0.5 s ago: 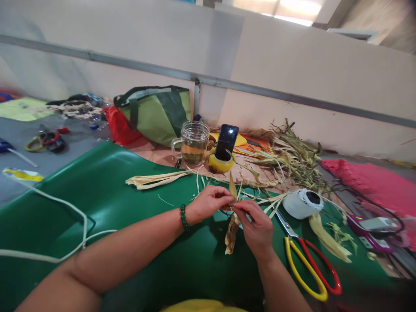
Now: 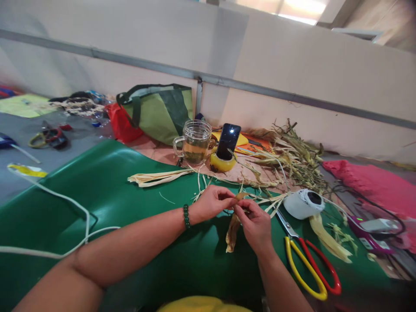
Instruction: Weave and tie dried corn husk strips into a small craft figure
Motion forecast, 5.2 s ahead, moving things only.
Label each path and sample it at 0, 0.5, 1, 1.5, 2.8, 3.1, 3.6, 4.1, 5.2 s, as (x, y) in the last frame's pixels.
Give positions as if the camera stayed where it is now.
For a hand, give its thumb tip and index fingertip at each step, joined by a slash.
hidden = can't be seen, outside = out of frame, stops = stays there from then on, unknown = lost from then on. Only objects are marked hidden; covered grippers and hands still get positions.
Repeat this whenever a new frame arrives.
left hand: (244, 205)/(236, 205) (243, 204)/(235, 203) (239, 207)/(234, 206) (239, 205)/(234, 211) (235, 203)/(232, 208) (234, 203)/(232, 210) (233, 202)/(240, 207) (233, 203)/(241, 207) (241, 204)/(237, 206)
right hand: (235, 204)/(234, 208) (238, 203)/(239, 201) (238, 207)/(236, 207) (239, 205)/(235, 211) (238, 206)/(236, 206) (238, 206)/(234, 208) (238, 205)/(237, 204) (239, 205)/(237, 209) (237, 205)/(240, 208)

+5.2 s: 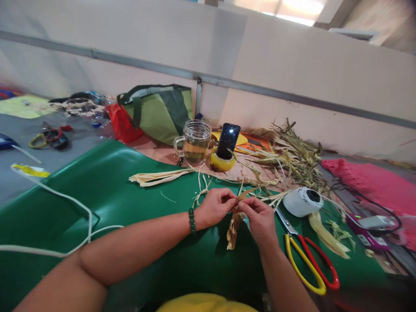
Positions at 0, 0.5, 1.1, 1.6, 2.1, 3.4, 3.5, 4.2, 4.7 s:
right hand: (238, 203)/(240, 206) (236, 202)/(243, 202) (236, 203)/(235, 203) (238, 203)/(232, 204) (239, 202)/(238, 206) (239, 202)/(236, 207) (239, 202)/(236, 208) (236, 204)/(232, 206) (237, 202)/(241, 201)

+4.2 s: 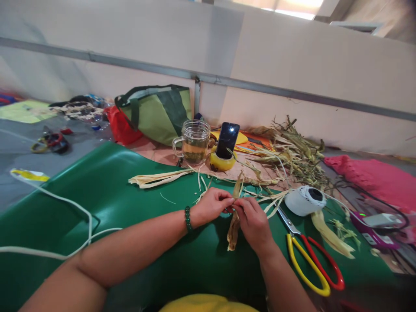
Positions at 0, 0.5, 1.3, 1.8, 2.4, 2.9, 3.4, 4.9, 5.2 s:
small twisted corn husk strip: (237, 191) (239, 196) (238, 195) (239, 197) (237, 195) (237, 195) (237, 193) (240, 194) (239, 200)
right hand: (236, 204)/(232, 206) (237, 203)/(241, 201) (240, 203)/(237, 207) (238, 202)/(239, 204) (239, 202)/(242, 201) (239, 203)/(237, 207) (238, 203)/(237, 205) (237, 204)/(238, 204) (239, 204)/(245, 200)

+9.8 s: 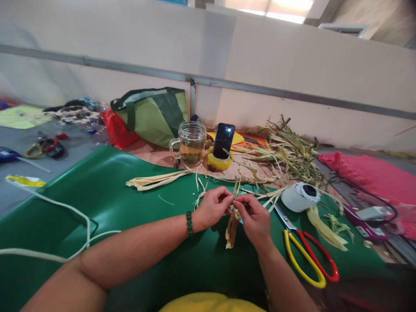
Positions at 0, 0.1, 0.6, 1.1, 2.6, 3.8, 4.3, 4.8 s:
scissors with red and yellow handles: (302, 248) (302, 248) (302, 248) (302, 248) (302, 248) (292, 235) (300, 249) (313, 271)
right hand: (235, 201)/(235, 204) (236, 200)/(235, 203) (236, 201)/(236, 202) (237, 200)/(235, 204) (238, 199)/(237, 203) (302, 250)/(296, 232) unknown

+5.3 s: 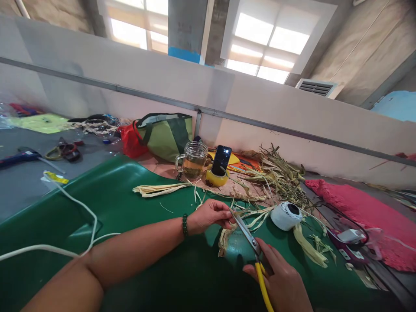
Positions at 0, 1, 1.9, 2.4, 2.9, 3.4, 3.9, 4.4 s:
small twisted corn husk strip: (232, 215) (236, 218) (233, 222) (236, 220) (230, 211) (213, 178) stops
scissors with red and yellow handles: (257, 254) hidden (267, 263) (287, 255) (278, 248) (289, 269) stops
left hand: (235, 215)/(232, 218) (239, 220)/(232, 218) (240, 231)/(234, 226) (239, 226)/(233, 222) (233, 213)/(227, 209) (216, 183)/(213, 180) (217, 185)/(214, 181) (214, 177)/(211, 178)

